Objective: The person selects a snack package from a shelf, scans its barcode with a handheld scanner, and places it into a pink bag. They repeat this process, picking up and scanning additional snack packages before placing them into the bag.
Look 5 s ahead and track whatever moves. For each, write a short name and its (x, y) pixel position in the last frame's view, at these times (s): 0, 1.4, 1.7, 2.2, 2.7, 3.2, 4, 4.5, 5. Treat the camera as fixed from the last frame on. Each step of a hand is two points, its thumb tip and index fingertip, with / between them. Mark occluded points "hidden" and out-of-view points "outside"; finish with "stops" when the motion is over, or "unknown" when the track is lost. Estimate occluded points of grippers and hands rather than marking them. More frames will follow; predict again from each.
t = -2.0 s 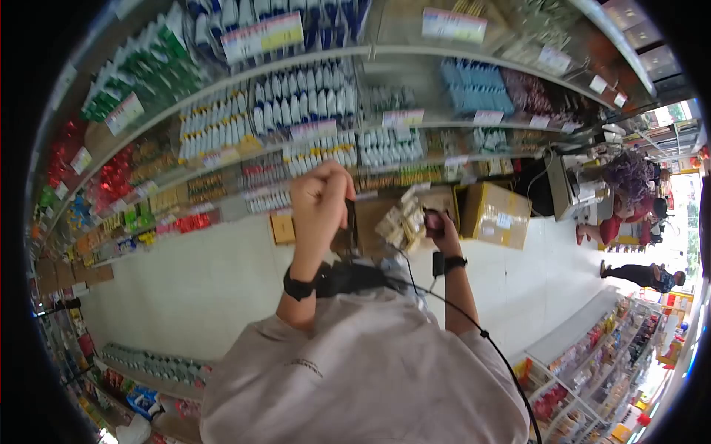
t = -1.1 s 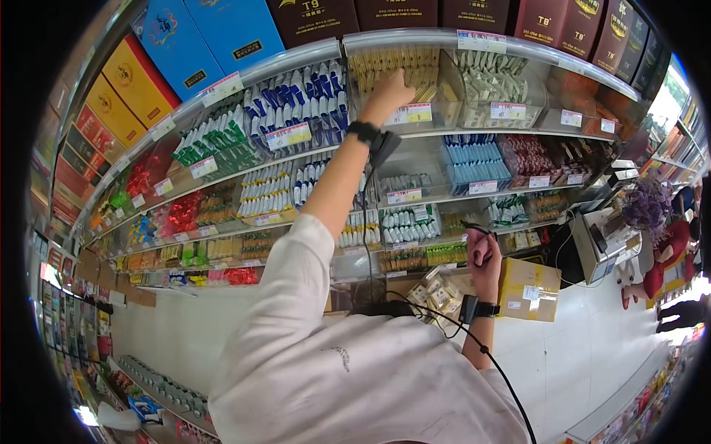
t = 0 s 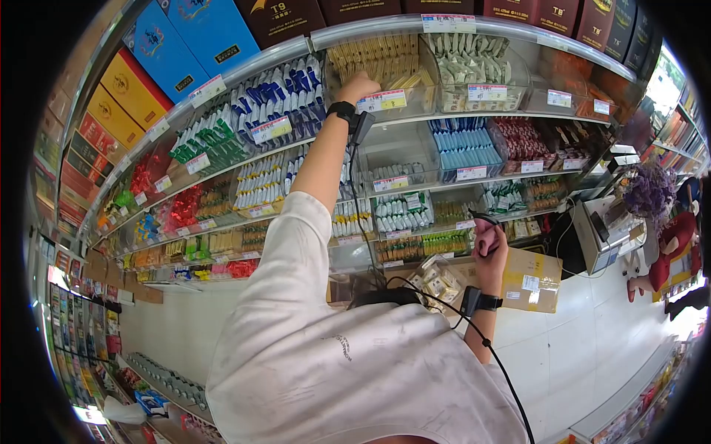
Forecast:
pink and black cloth: (485, 235) (416, 225) (415, 232) (434, 254) (470, 279) (497, 283) (478, 285) (492, 278) (492, 271)
yellow wrapped snack pack: hidden (388, 204) (381, 215) (401, 235) (439, 264) (481, 261) (472, 254) (469, 259) (467, 258)
left hand: (374, 89)/(370, 82) (391, 211)/(398, 179) (381, 221)/(393, 188) (403, 239)/(413, 204) (444, 271)/(452, 240) (470, 259)/(479, 234) (477, 230)/(480, 227) (468, 233)/(475, 236) (466, 227)/(470, 233)
right hand: (499, 229)/(489, 227) (424, 199)/(421, 203) (417, 216)/(415, 218) (423, 241)/(427, 237) (469, 258)/(464, 258) (513, 258)/(504, 252) (480, 266)/(482, 255) (503, 252)/(494, 259) (507, 250)/(496, 256)

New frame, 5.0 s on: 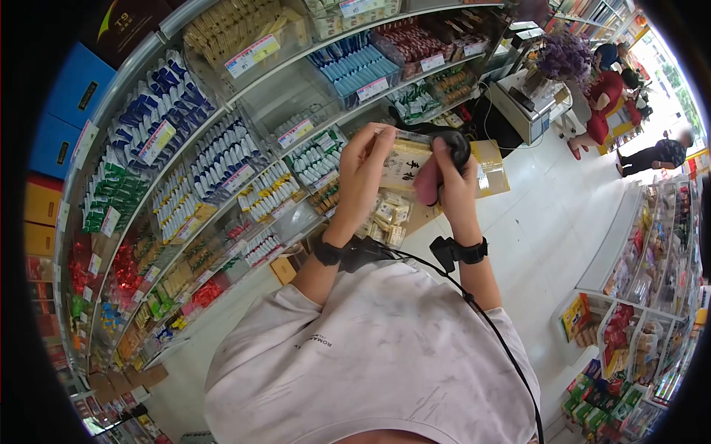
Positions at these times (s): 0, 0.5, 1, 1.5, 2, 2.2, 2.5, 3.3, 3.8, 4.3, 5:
pink and black cloth: (438, 168) (417, 164) (426, 159) (440, 145) (429, 166) (430, 162) (424, 187) (419, 181) (392, 178) (356, 178) (396, 176)
yellow wrapped snack pack: (405, 164) (389, 156) (393, 159) (399, 160) (416, 137) (410, 137) (416, 148) (385, 148) (366, 134) (321, 136) (385, 149)
left hand: (390, 134)/(397, 138) (399, 140)/(381, 132) (405, 161)/(400, 140) (403, 159)/(398, 121) (401, 151)/(386, 126) (422, 160)/(394, 126) (424, 169)/(409, 136) (375, 144)/(368, 129) (354, 140)/(345, 131) (307, 142)/(305, 136) (260, 152)/(263, 138)
right hand: (443, 140)/(434, 151) (411, 169)/(405, 159) (415, 155)/(414, 148) (444, 135)/(436, 135) (433, 145)/(426, 146) (435, 152)/(426, 148) (433, 153)/(421, 143) (407, 169)/(408, 157) (388, 162)/(386, 160) (349, 168)/(348, 160) (396, 162)/(392, 166)

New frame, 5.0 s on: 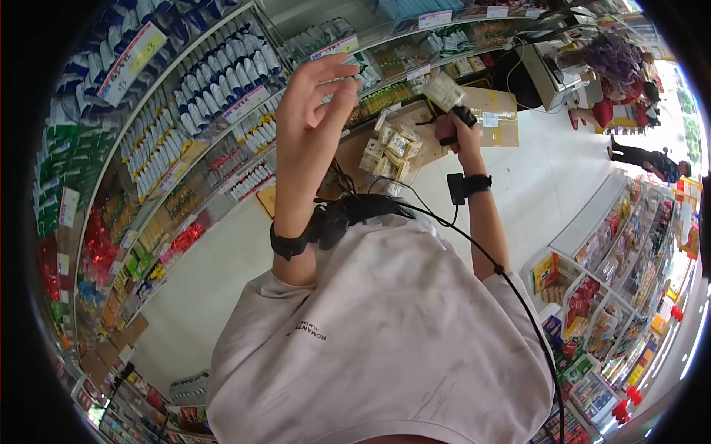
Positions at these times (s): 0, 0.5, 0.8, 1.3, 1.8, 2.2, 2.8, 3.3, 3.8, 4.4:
pink and black cloth: (451, 125) (412, 157) (422, 134) (457, 114) (470, 116) (481, 121) (519, 82) (516, 102) (517, 118) (506, 125)
yellow wrapped snack pack: hidden hidden hidden hidden hidden outside (540, 18) (497, 99) (497, 109) (526, 85)
left hand: (352, 84)/(347, 59) (307, 101)/(305, 83) (330, 72)/(329, 52) outside outside unknown
right hand: (454, 110)/(446, 113) (412, 145)/(409, 151) (425, 119)/(412, 124) (467, 105)/(466, 107) (480, 110)/(479, 110) (494, 117)/(492, 118) (546, 80)/(527, 79) (529, 85)/(516, 72) (524, 101)/(512, 88) (527, 97)/(514, 80)

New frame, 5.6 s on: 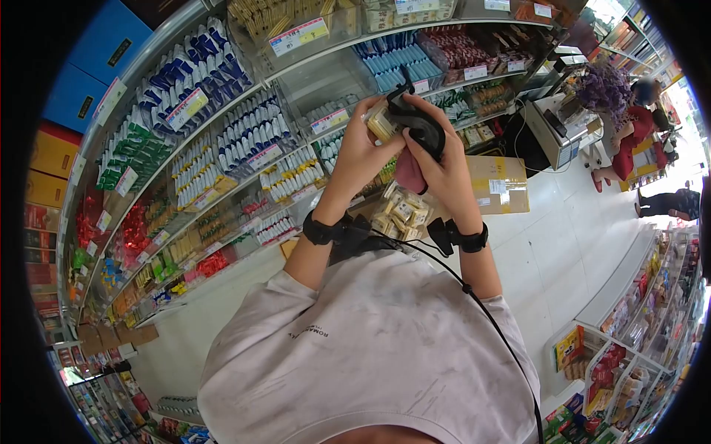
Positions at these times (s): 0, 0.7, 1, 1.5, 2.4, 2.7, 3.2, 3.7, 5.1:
pink and black cloth: (416, 143) (424, 148) (425, 151) (418, 170) (406, 159) (400, 168) (403, 166) (429, 119) (440, 170)
yellow wrapped snack pack: (382, 122) (388, 119) (384, 110) (391, 114) (390, 117) (396, 118) (403, 117) (372, 101) (424, 136)
left hand: (406, 134)/(390, 99) (388, 119)/(378, 97) (384, 114)/(370, 92) (403, 132)/(382, 93) (394, 132)/(382, 98) (395, 131)/(390, 102) (398, 132)/(396, 110) (376, 104)/(366, 91) (424, 140)/(406, 139)
right hand: (410, 133)/(410, 107) (430, 126)/(424, 119) (433, 128)/(423, 124) (419, 139)/(419, 131) (404, 150)/(390, 130) (386, 165)/(385, 139) (388, 156)/(385, 144) (418, 126)/(422, 111) (437, 147)/(436, 162)

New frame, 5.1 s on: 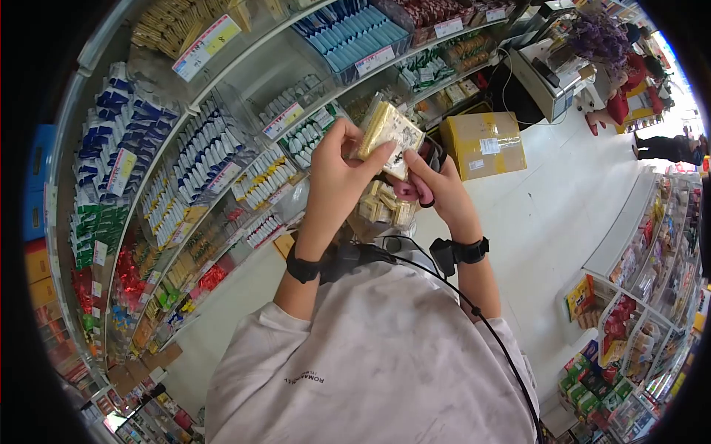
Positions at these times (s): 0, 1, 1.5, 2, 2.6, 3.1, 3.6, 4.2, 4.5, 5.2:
pink and black cloth: (418, 180) (400, 185) (422, 165) (442, 160) (469, 173) (482, 186) (476, 178) (469, 170) (465, 173) (442, 161)
yellow wrapped snack pack: (390, 139) (386, 180) hidden hidden hidden hidden hidden hidden hidden hidden
bunch of yellow snack packs: hidden hidden hidden hidden hidden hidden outside outside outside (196, 13)
left hand: (390, 146)/(366, 148) (277, 183)/(278, 172) (208, 97)/(218, 100) outside outside (200, 0)/outside outside outside (205, 11)/outside (132, 59)/(122, 45)
right hand: (410, 150)/(411, 168) (398, 179)/(398, 179) (432, 154)/(421, 153) (457, 152)/(447, 149) (484, 170)/(475, 164) (496, 183)/(486, 175) (495, 176)/(486, 167) (473, 175)/(477, 160) (482, 170)/(475, 163) (459, 151)/(448, 149)

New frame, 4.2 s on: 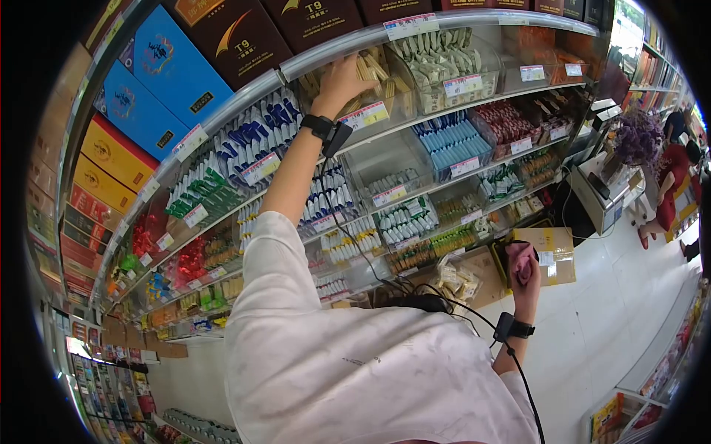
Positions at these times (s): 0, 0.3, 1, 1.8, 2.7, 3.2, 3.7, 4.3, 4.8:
pink and black cloth: (521, 261) (517, 262) (501, 247) (464, 246) (475, 215) (468, 215) (480, 220) (483, 225) (453, 238)
yellow wrapped snack pack: hidden hidden (323, 86) (440, 212) (448, 213) (446, 200) (456, 215) (452, 206) (452, 197)
bunch of yellow snack packs: (368, 70) (361, 77) (364, 91) stops
left hand: (380, 80)/(359, 43) (364, 90)/(349, 58) (321, 98)/(314, 82) (423, 190)/(426, 175) (446, 210)/(442, 186) (462, 218)/(451, 178) (456, 223)/(457, 208) (442, 198)/(442, 183) (440, 201)/(435, 169)
right hand: (523, 264)/(528, 254) (530, 259)/(526, 255) (514, 240)/(507, 239) (467, 213)/(455, 215) (470, 205)/(464, 206) (483, 209)/(461, 209) (500, 193)/(478, 213) (468, 211)/(466, 206) (446, 225)/(446, 221)

